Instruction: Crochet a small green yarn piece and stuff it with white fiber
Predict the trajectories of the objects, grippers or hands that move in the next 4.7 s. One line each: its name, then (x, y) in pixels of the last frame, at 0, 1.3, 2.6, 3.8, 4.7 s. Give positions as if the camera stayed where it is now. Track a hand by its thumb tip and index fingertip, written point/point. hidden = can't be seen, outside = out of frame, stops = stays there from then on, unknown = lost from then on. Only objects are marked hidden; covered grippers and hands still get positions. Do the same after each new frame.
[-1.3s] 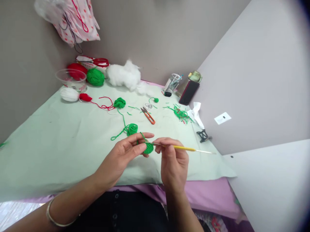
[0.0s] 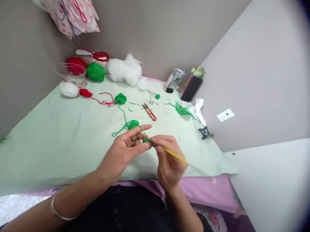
yellow-handled crochet hook: (172, 153) (175, 137) (176, 162) (177, 140) (182, 155)
small green crochet piece: (147, 142) (147, 148) (146, 143) (146, 150) (146, 148)
left hand: (153, 143)/(153, 127) (151, 146)/(158, 131) (146, 144)/(150, 132) (153, 149)/(159, 135) (150, 145)/(152, 134)
right hand: (154, 146)/(149, 140) (172, 135)/(163, 139) (157, 152)/(149, 150) (173, 138)/(165, 143) (164, 150)/(155, 146)

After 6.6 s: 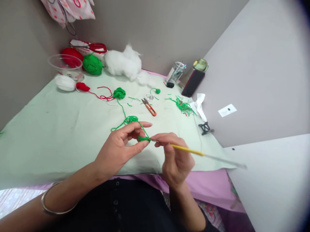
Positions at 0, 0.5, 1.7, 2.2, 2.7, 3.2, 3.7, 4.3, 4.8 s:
yellow-handled crochet hook: (183, 148) (178, 142) (178, 136) (174, 162) (163, 174) (183, 145) (179, 139) (178, 137) (184, 152)
small green crochet piece: (144, 139) (147, 143) (148, 142) (142, 139) (140, 137) (144, 142) (144, 144) (151, 144) (146, 143)
left hand: (150, 140)/(151, 126) (151, 137)/(155, 128) (151, 139)/(150, 120) (147, 138)/(148, 120) (147, 136)/(145, 118) (148, 136)/(152, 124) (151, 140)/(156, 125) (151, 139)/(156, 127) (148, 139)/(152, 127)
right hand: (164, 144)/(155, 140) (167, 138)/(158, 136) (173, 134)/(164, 136) (155, 151)/(148, 146) (149, 150)/(144, 143) (171, 142)/(161, 140) (172, 138)/(164, 139) (171, 136)/(164, 136) (165, 146)/(156, 142)

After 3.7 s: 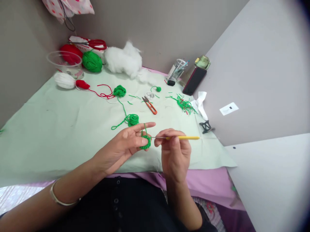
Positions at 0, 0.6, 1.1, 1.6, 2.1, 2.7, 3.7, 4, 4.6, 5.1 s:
yellow-handled crochet hook: (181, 137) (180, 135) (186, 150) (180, 143) (183, 139) (178, 134) (158, 172) (181, 157) (180, 136) (180, 138)
small green crochet piece: (145, 142) (152, 142) (147, 141) (150, 141) (144, 138) (147, 141) (144, 139) (146, 141) (145, 143) (153, 142)
left hand: (152, 138)/(157, 123) (152, 137)/(157, 125) (149, 137)/(153, 125) (151, 136)/(156, 125) (147, 133)/(153, 129) (152, 141)/(154, 127) (150, 139)/(152, 124) (150, 136)/(153, 124) (150, 139)/(159, 126) (153, 138)/(159, 127)
right hand: (174, 136)/(165, 137) (173, 133)/(166, 134) (166, 144)/(158, 140) (168, 138)/(160, 136) (172, 136)/(165, 134) (171, 132)/(162, 135) (149, 149)/(141, 146) (166, 149)/(158, 142) (175, 134)/(167, 136) (171, 135)/(165, 134)

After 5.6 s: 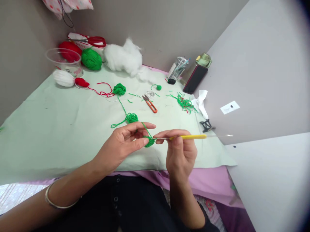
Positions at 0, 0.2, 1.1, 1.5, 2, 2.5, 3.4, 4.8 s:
yellow-handled crochet hook: (185, 137) (188, 150) (167, 167) (181, 139) (184, 140) (178, 131) (174, 155) (177, 133)
small green crochet piece: (149, 141) (147, 139) (148, 140) (148, 142) (146, 136) (148, 138) (148, 138) (143, 143)
left hand: (151, 139)/(156, 128) (151, 137)/(154, 127) (151, 135)/(153, 122) (150, 137)/(155, 125) (151, 130)/(156, 126) (151, 135)/(154, 124) (154, 136)/(154, 120) (147, 140)/(159, 129)
right hand: (176, 135)/(167, 135) (169, 143)/(160, 139) (152, 146)/(151, 140) (170, 136)/(162, 135) (166, 136)/(161, 132) (171, 129)/(164, 131) (157, 142)/(150, 137) (171, 131)/(163, 135)

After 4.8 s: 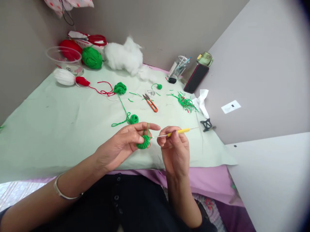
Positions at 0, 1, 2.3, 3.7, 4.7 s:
yellow-handled crochet hook: (177, 132) (166, 160) (187, 137) (184, 137) (182, 136)
small green crochet piece: (143, 142) (149, 139) (148, 138) (148, 141) (155, 141)
left hand: (148, 139)/(159, 128) (155, 130)/(156, 120) (153, 139)/(156, 128) (156, 138)/(158, 120) (155, 141)/(160, 126)
right hand: (172, 130)/(164, 134) (157, 138)/(153, 133) (175, 137)/(167, 136) (173, 136)/(166, 135) (168, 134)/(161, 132)

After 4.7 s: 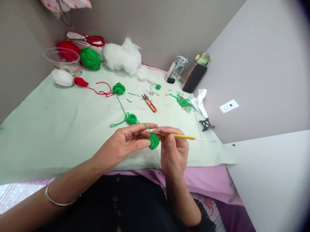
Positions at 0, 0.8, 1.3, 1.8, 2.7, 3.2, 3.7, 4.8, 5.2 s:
yellow-handled crochet hook: (180, 136) (184, 135) (184, 136) (181, 152) (178, 141) (181, 133) (179, 161) (187, 143) (181, 154)
small green crochet piece: (153, 141) (145, 138) (145, 138) (147, 139) (151, 144) (148, 144) (144, 140) (146, 144) (143, 141)
left hand: (153, 141)/(158, 126) (150, 140)/(155, 124) (149, 140)/(154, 125) (153, 135)/(155, 122) (154, 139)/(159, 128) (154, 144)/(158, 128) (149, 141)/(149, 142) (150, 143)/(156, 132) (143, 140)/(151, 137)
right hand: (167, 134)/(160, 132) (174, 134)/(165, 135) (173, 135)/(163, 135) (163, 142)/(156, 137) (165, 136)/(159, 134) (173, 134)/(165, 136) (161, 151)/(152, 147) (171, 142)/(162, 141) (160, 148)/(151, 145)

